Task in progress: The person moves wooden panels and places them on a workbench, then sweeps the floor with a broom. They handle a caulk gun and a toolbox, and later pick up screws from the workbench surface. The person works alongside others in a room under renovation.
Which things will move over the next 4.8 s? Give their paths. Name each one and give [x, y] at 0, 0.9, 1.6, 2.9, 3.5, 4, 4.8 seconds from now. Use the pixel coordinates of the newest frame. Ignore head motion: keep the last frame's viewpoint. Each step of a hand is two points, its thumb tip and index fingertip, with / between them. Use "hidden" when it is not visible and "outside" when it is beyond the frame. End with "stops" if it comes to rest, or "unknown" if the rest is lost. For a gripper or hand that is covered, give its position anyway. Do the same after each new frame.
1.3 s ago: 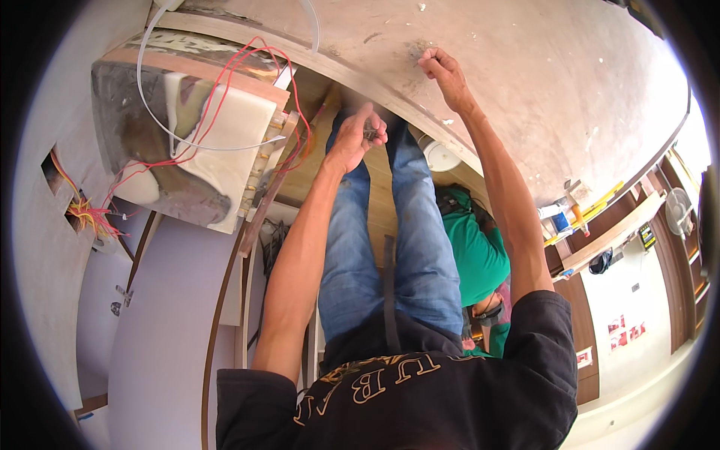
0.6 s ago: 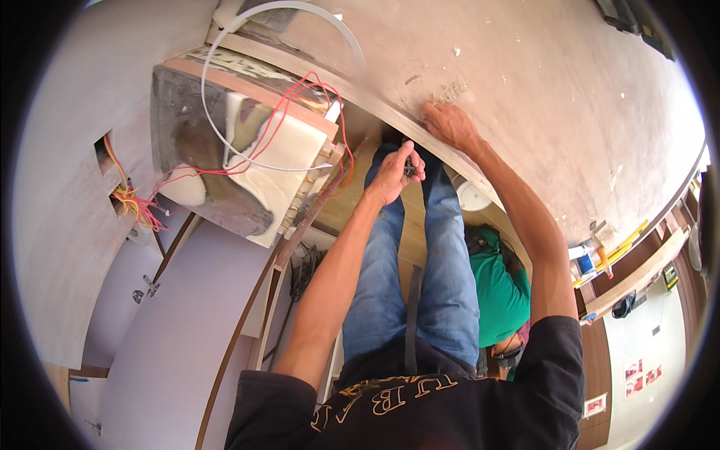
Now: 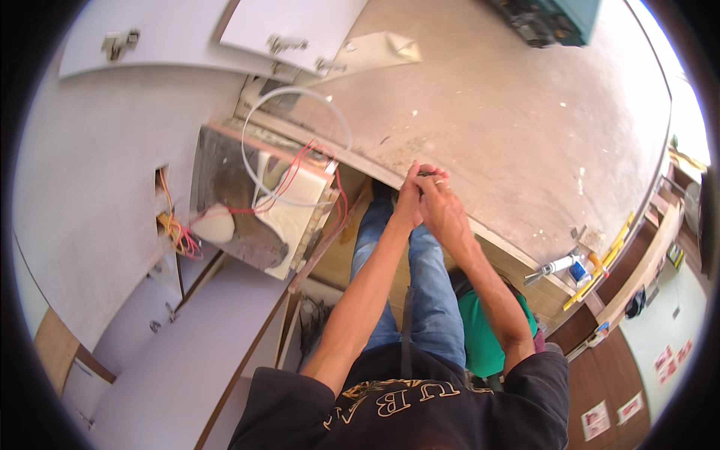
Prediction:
handful of dark screws: [425, 173] [497, 278] [491, 376] hidden [436, 425] [432, 428] [414, 426]
left hand: [417, 163]/[432, 172] [522, 264]/[507, 281] [510, 384]/[497, 386] [505, 409]/[494, 410] [447, 426]/[439, 424] [444, 437]/[431, 434] [421, 445]/[411, 435]
right hand: [428, 196]/[421, 183] [512, 274]/[508, 262] [502, 368]/[509, 365] [515, 418]/[519, 413] [420, 431]/[422, 431] [419, 427]/[427, 430] [417, 419]/[422, 421]

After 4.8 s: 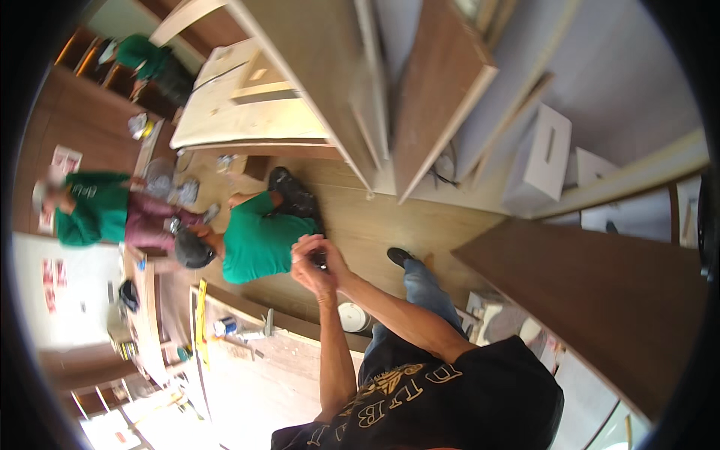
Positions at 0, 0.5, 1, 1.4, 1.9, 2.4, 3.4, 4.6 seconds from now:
handful of dark screws: [319, 259] [322, 278] [338, 269] [308, 283] [271, 331] [262, 370] [303, 389] [226, 356]
left hand: [294, 257]/[313, 246] [274, 284]/[290, 269] [270, 307]/[285, 291] [277, 316]/[283, 300] [266, 324]/[268, 316] [261, 363]/[258, 359] [302, 399]/[295, 394] [221, 363]/[220, 361]
right hand: [310, 237]/[304, 244] [315, 261]/[307, 267] [330, 255]/[327, 262] [299, 268]/[298, 280] [252, 331]/[254, 334] [246, 380]/[244, 380] [302, 294]/[305, 294] [282, 247]/[277, 247]

